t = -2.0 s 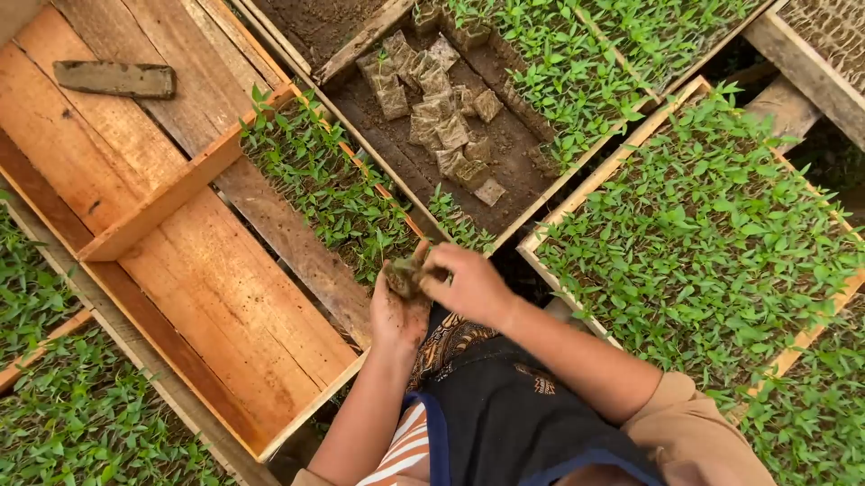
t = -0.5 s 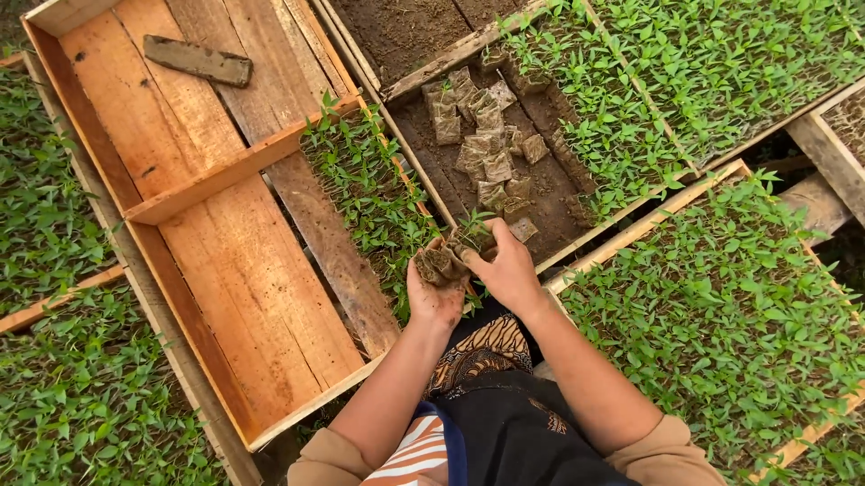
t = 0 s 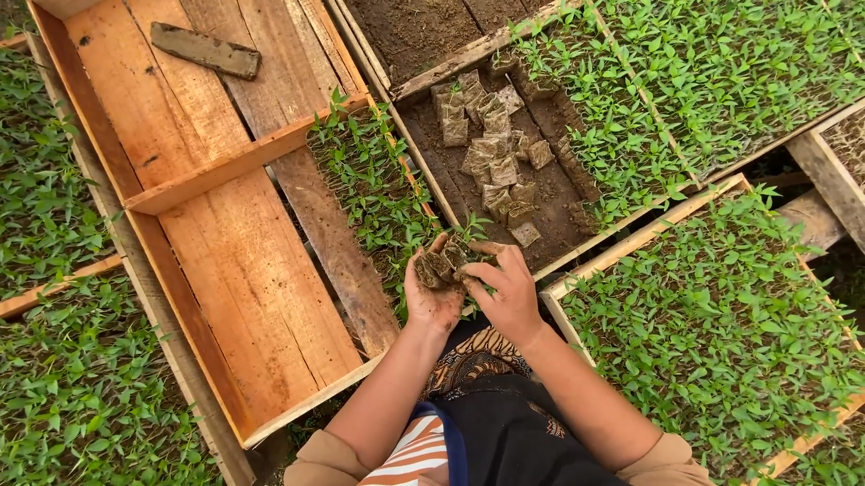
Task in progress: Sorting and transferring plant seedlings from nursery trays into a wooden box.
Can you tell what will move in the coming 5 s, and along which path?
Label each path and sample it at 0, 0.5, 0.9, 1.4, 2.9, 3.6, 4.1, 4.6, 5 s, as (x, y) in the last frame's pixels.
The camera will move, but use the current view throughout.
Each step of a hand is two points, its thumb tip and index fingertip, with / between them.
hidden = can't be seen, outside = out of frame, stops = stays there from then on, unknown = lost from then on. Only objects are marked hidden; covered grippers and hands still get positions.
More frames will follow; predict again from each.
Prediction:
bunch of seedlings in soil packets: (441, 265) (431, 268) (412, 267) (359, 286) (394, 294) (397, 335) (413, 311) (401, 301) (358, 303)
small brown soil packet: hidden (458, 272) (564, 225) (520, 230) (530, 234) stops
left hand: (421, 247)/(444, 232) (420, 241)/(441, 233) (393, 245)/(417, 240) (336, 275)/(366, 261) (365, 285)/(390, 277) (375, 291)/(409, 297) (347, 290)/(399, 275) (422, 329)/(396, 274) (357, 330)/(371, 264)
right hand: (469, 272)/(463, 267) (472, 286)/(477, 284) (559, 231)/(563, 226) (517, 233)/(515, 224) (428, 274)/(423, 276) (447, 358)/(388, 307) (429, 345)/(428, 275) (395, 325)/(414, 266) (480, 315)/(472, 290)

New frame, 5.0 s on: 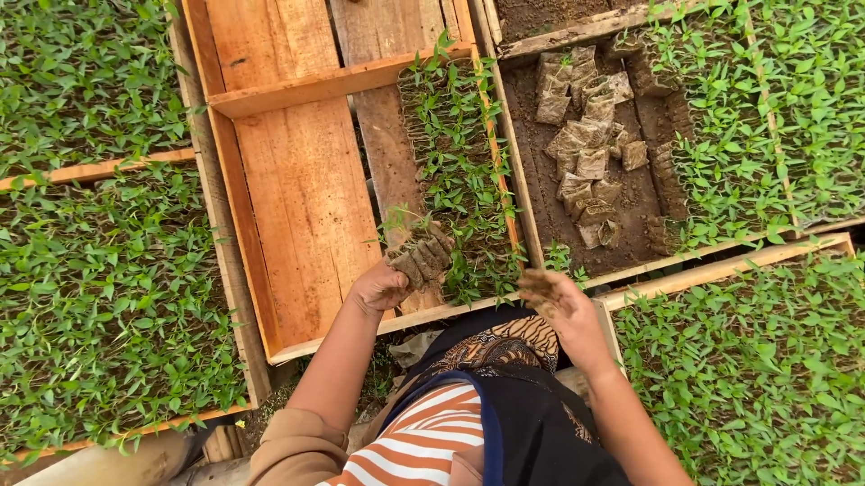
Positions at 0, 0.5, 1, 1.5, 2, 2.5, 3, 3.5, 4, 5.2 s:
bunch of seedlings in soil packets: (419, 255) (362, 139) (379, 120) (391, 103) stops
left hand: (412, 281)/(432, 220) (391, 158)/(350, 120) (389, 143)/(362, 85) (400, 136)/(352, 83) (395, 219)/(394, 191) (433, 310)/(435, 287) (440, 313)/(440, 292) (442, 316)/(444, 300) (444, 301)/(427, 263) (443, 254)/(426, 228)
right hand: (536, 301)/(529, 273) (576, 332)/(572, 313) (568, 325)/(564, 307) (549, 319)/(546, 306) (581, 325)/(579, 311) (560, 360)/(562, 342) (556, 357)/(557, 343) (553, 362)/(555, 346) (559, 354)/(558, 345) (565, 360)/(561, 347)

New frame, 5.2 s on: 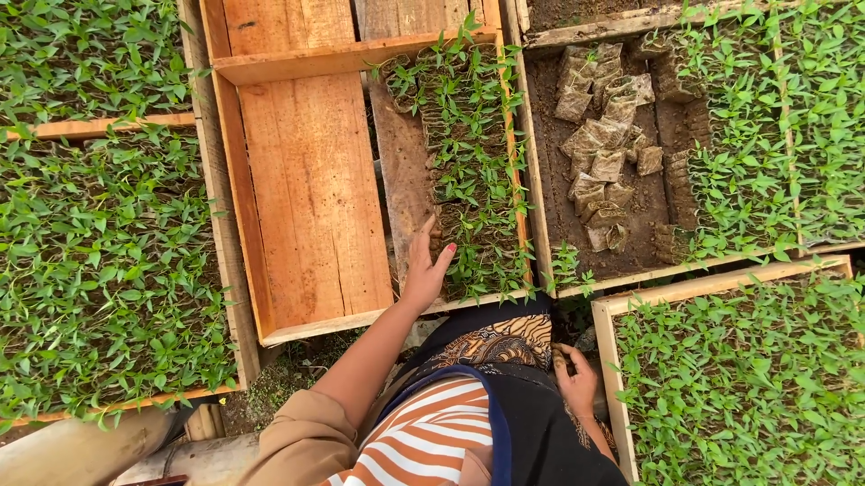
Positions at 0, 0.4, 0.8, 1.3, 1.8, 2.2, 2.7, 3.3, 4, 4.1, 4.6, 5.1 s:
left hand: (453, 244)/(436, 217) (449, 230)/(442, 220) (444, 212)/(436, 199) (442, 194)/(432, 180) (434, 161)/(429, 150) (427, 136)/(417, 123) (429, 124)/(416, 111) (378, 103)/(361, 78) (392, 86)/(381, 61) (396, 82)/(385, 60) (381, 126)/(364, 96) (392, 115)/(393, 113)

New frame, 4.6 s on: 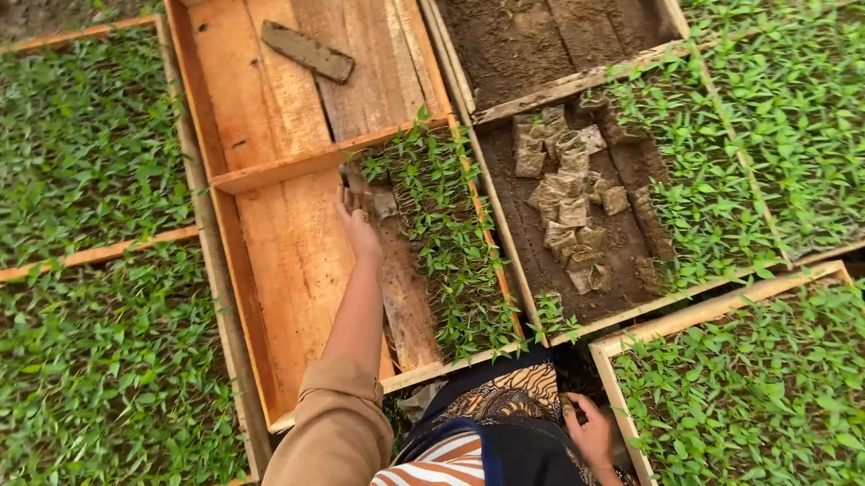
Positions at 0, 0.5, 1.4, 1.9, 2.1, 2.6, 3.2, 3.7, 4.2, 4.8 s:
bunch of seedlings in soil packets: (377, 171) (377, 171) (374, 172) (371, 184) (365, 227) (420, 344) (424, 345) stops
left hand: (359, 210)/(341, 187) (370, 198)/(370, 196) (380, 194)/(360, 157) (381, 204)/(364, 169) (377, 250)/(360, 210) (412, 375)/(420, 330) (415, 381)/(416, 317) (423, 274)/(430, 251) (542, 321)/(562, 301) (480, 324)/(494, 304)
right hand: (569, 410)/(566, 397) (570, 410)/(566, 398) (570, 410)/(569, 398) (570, 409)/(567, 398) (571, 409)/(567, 395) (562, 407)/(563, 395) (560, 402)/(562, 390) (560, 401)/(563, 389) (579, 401)/(567, 383) (634, 148)/(641, 126)

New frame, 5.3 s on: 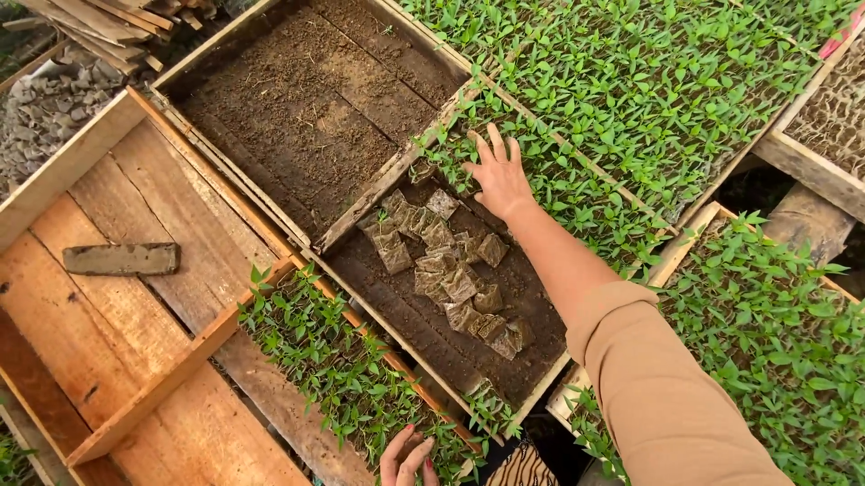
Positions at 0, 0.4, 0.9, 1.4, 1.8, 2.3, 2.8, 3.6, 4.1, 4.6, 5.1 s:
bunch of seedlings in soil packets: (466, 175) (492, 244) (476, 431) (450, 470) (444, 485) outside outside outside (435, 475) (443, 465) (444, 478)
small brown soil packet: hidden hidden hidden (553, 410) (623, 314) (555, 267) (521, 330) hidden hidden hidden hidden
single seedling in soil packet: hidden hidden hidden hidden hidden hidden hidden (482, 372) (472, 417) hidden hidden
left hand: (415, 450)/(420, 433) (431, 461)/(426, 430) (431, 420)/(459, 382) (406, 442)/(460, 433) (405, 462)/(462, 440) (401, 463)/(453, 449) (402, 462)/(448, 448) outside/(402, 462) (388, 448)/(439, 415) (397, 450)/(436, 417) outside/(419, 463)
right hand: (480, 199)/(463, 166) (490, 273)/(493, 230) (488, 485)/(490, 423) (550, 415)/(547, 394) (617, 312)/(615, 300) (579, 279)/(565, 285) (542, 353)/(533, 358) (494, 362)/(489, 351) (489, 414)/(481, 422) outside/(475, 420) (452, 481)/(452, 421)

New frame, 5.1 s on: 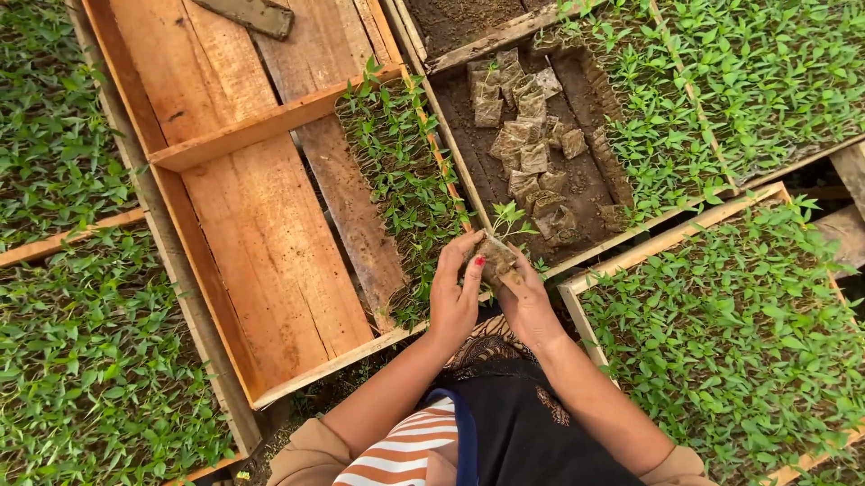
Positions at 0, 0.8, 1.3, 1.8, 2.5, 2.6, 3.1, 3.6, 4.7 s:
bunch of seedlings in soil packets: (496, 252) (480, 280) (444, 284) (345, 259) (372, 269) (371, 269) (386, 266) (386, 260) (395, 269)
left hand: (475, 256)/(481, 234) (458, 232)/(461, 239) (454, 335)/(429, 234) (373, 283)/(332, 248) (366, 302)/(355, 253) (358, 298)/(350, 253) (375, 294)/(377, 246) (374, 293)/(371, 246) (377, 310)/(376, 281)
right hand: (491, 267)/(498, 237) (470, 304)/(486, 248) (436, 316)/(451, 245) (436, 281)/(437, 232) (486, 277)/(486, 251) (484, 281)/(482, 254) (483, 284)/(482, 257) (499, 273)/(494, 252) (532, 281)/(532, 274)

